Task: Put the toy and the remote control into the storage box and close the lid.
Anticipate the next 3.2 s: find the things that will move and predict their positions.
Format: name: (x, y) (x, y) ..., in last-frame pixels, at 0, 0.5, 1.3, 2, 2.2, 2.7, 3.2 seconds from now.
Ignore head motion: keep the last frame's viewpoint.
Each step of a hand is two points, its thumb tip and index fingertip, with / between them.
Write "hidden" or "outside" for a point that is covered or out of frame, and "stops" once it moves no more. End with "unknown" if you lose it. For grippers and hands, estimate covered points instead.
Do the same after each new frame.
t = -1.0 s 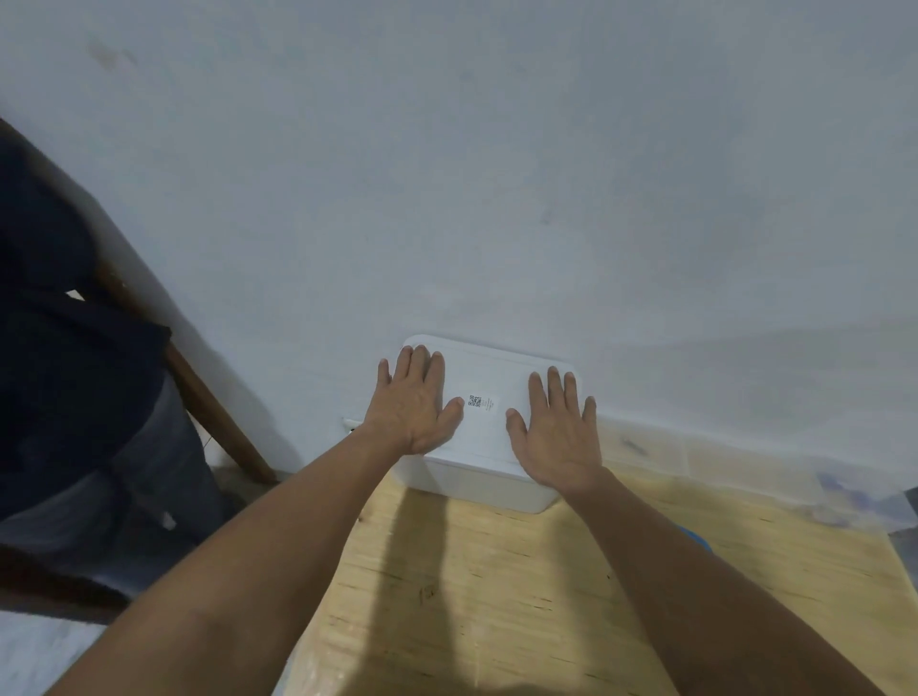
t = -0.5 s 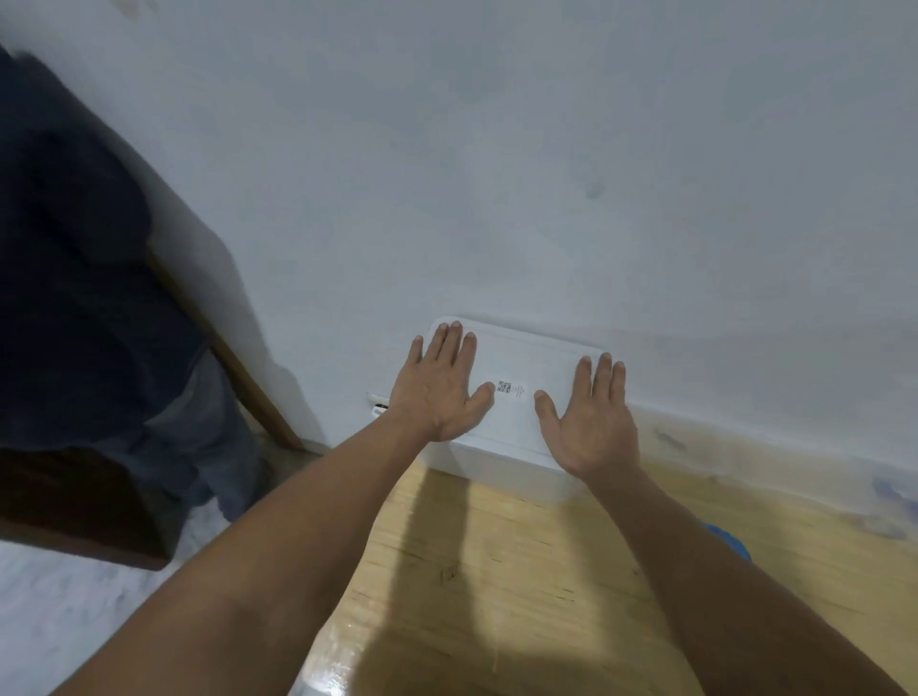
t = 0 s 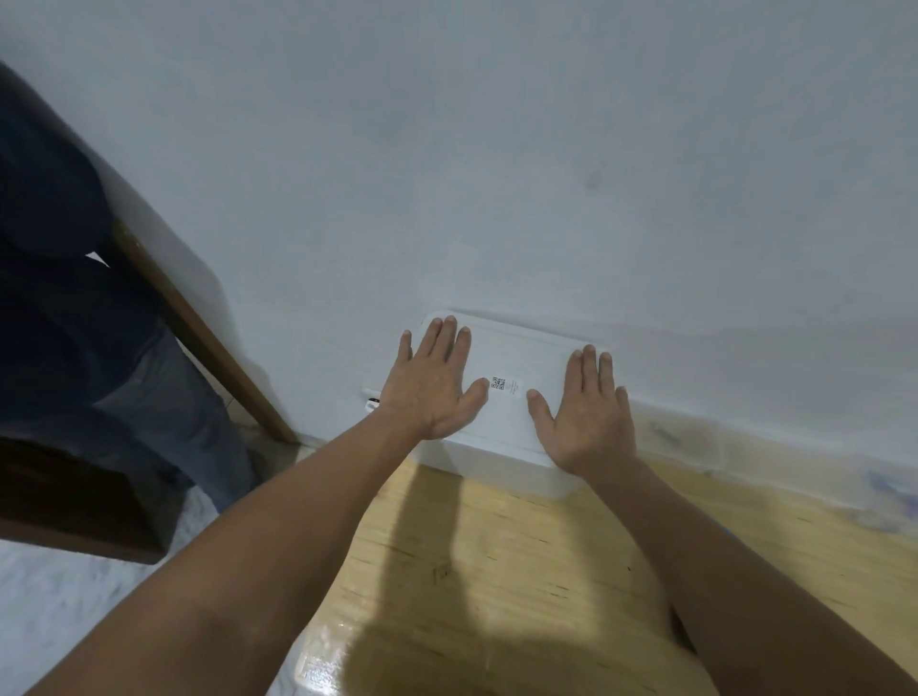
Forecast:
blue toy car: (727, 543) (727, 543) (727, 543) (726, 603) (729, 607) (686, 639) (672, 649)
left hand: (482, 378)/(462, 326) (482, 375)/(459, 326) (505, 384)/(485, 361) (626, 608)/(612, 537) (604, 626)/(595, 541) (602, 629)/(594, 541) (595, 633)/(589, 547)
right hand: (536, 392)/(580, 364) (571, 385)/(600, 359) (596, 422)/(601, 384) (694, 581)/(727, 552) (698, 588)/(717, 549) (649, 620)/(678, 558) (638, 614)/(676, 567)

